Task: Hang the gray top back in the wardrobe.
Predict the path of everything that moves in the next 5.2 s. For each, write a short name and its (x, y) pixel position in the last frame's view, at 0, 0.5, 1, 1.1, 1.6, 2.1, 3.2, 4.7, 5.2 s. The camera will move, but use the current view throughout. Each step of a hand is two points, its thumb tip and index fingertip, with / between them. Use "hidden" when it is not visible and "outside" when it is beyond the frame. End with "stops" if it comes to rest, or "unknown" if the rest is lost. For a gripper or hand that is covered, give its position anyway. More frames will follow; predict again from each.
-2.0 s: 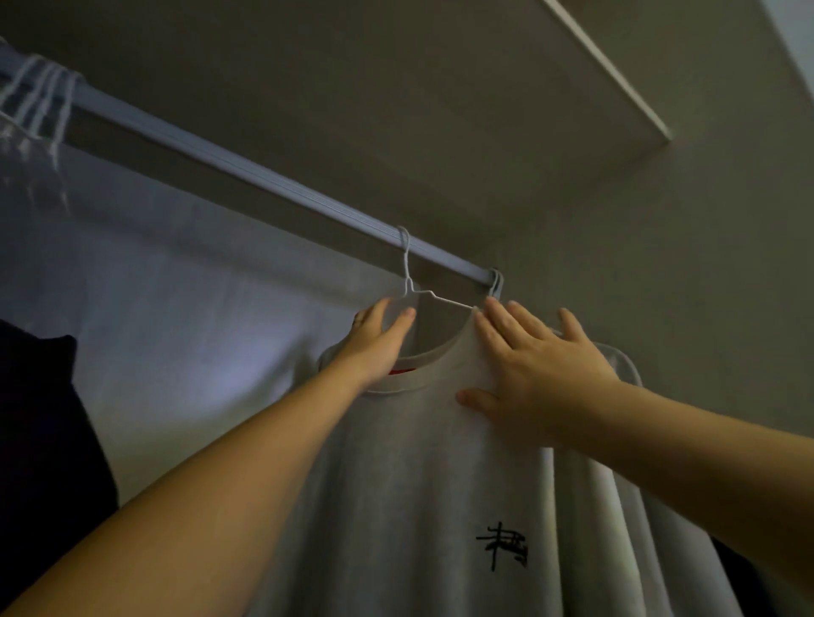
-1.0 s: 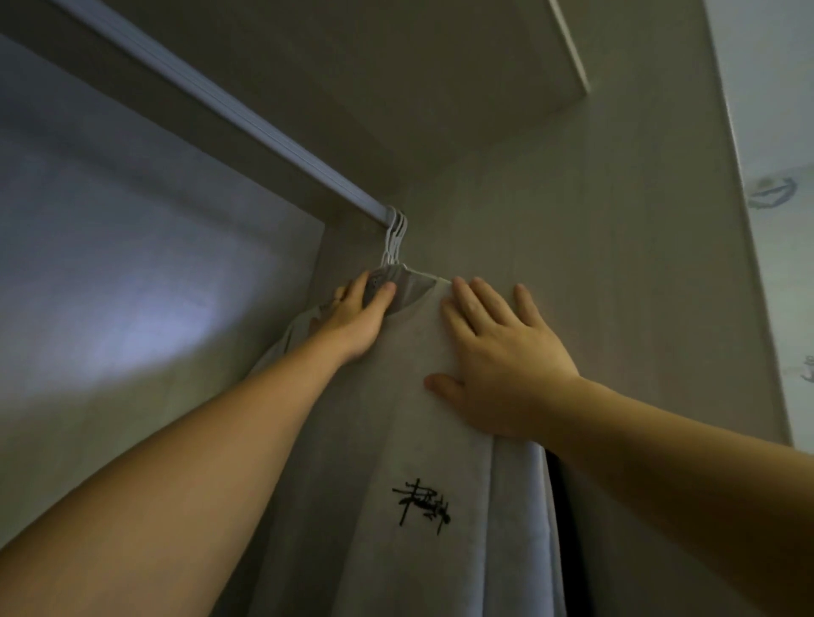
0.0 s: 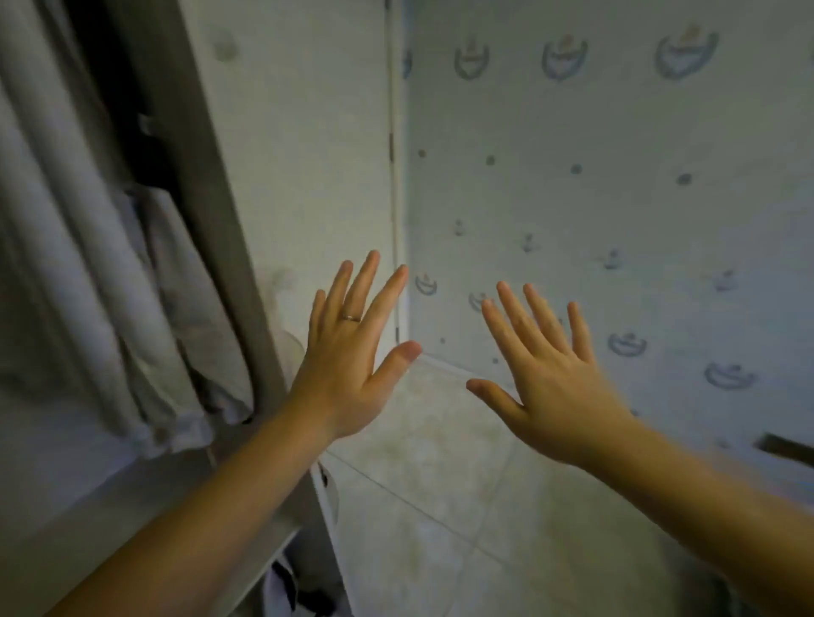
left hand: (418, 335)/(405, 268) (711, 447)/(700, 402) outside outside outside outside outside outside unknown
right hand: (464, 373)/(485, 298) (764, 484)/(799, 449) outside outside outside outside outside outside outside

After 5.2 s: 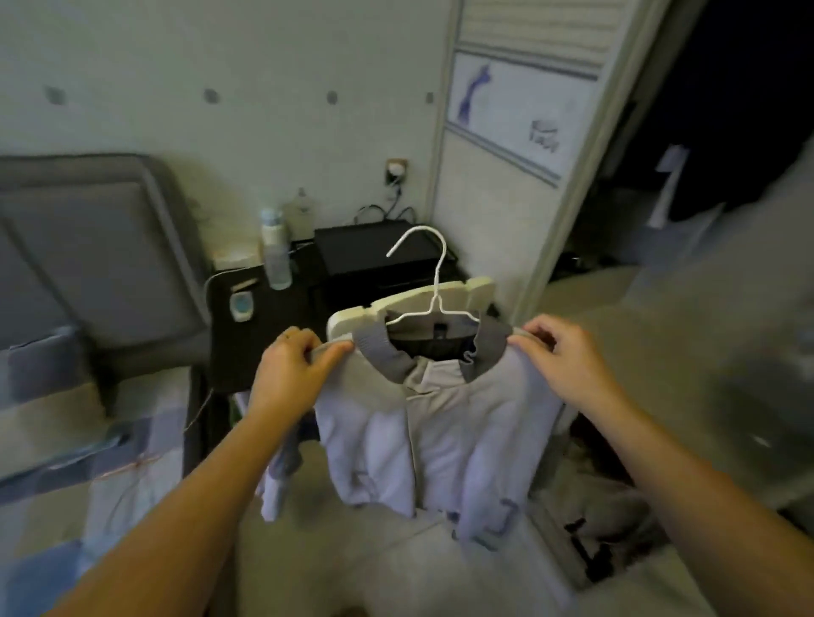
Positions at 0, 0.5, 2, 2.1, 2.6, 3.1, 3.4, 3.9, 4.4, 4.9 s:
gray top with dark ribbed collar: (426, 439) (618, 319) outside outside outside outside outside outside outside outside
left hand: (349, 344)/(326, 361) (579, 136)/(546, 161) outside outside outside outside outside outside outside outside
right hand: (512, 339)/(521, 346) (798, 147)/outside outside outside outside outside outside outside outside outside

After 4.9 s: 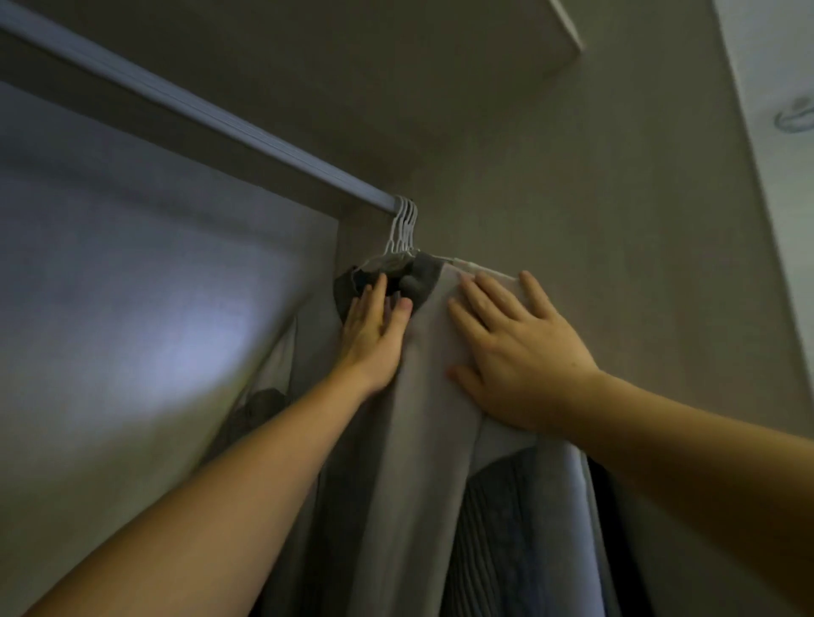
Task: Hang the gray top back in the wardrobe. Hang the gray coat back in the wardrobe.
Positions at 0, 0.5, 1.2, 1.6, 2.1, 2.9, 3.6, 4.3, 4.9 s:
gray top with dark ribbed collar: (407, 471) (378, 402) stops
left hand: (405, 299)/(383, 278) outside/(775, 584) unknown
right hand: (447, 362)/(453, 295) outside unknown

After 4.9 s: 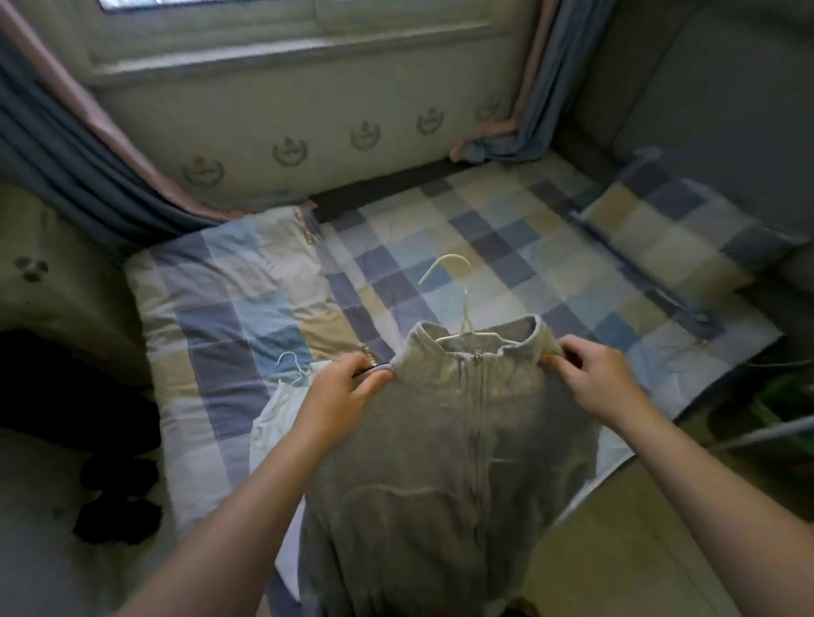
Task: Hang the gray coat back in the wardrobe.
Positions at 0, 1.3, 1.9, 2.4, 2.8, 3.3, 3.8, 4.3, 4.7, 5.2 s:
heather gray zip-up coat: (452, 477) outside hidden hidden hidden hidden hidden hidden hidden hidden
left hand: (388, 373)/(370, 387) outside unknown

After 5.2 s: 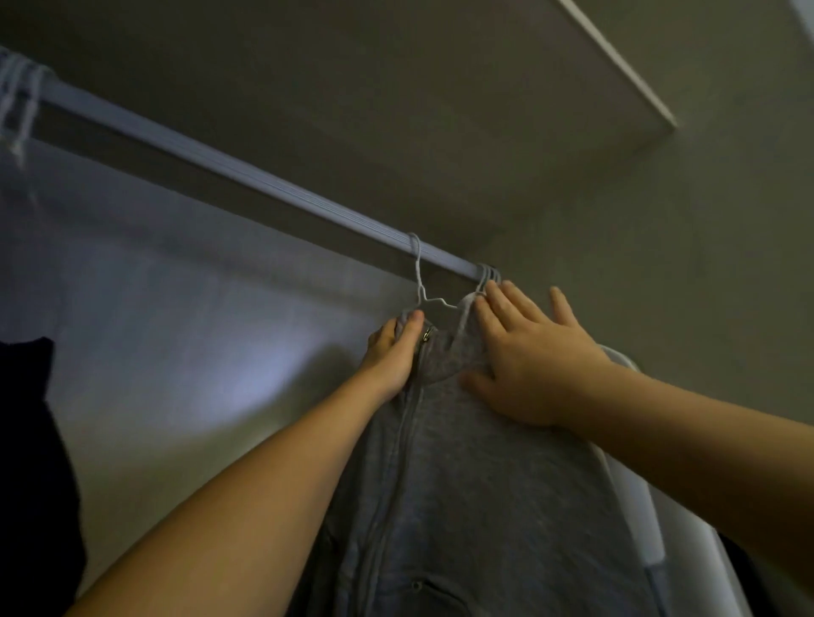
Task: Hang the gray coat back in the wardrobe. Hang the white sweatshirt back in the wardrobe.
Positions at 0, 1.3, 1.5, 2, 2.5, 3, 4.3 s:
heather gray zip-up coat: (464, 490) outside stops
left hand: (416, 310)/(408, 316) outside/(761, 433) unknown
right hand: (456, 366)/(473, 284) outside unknown

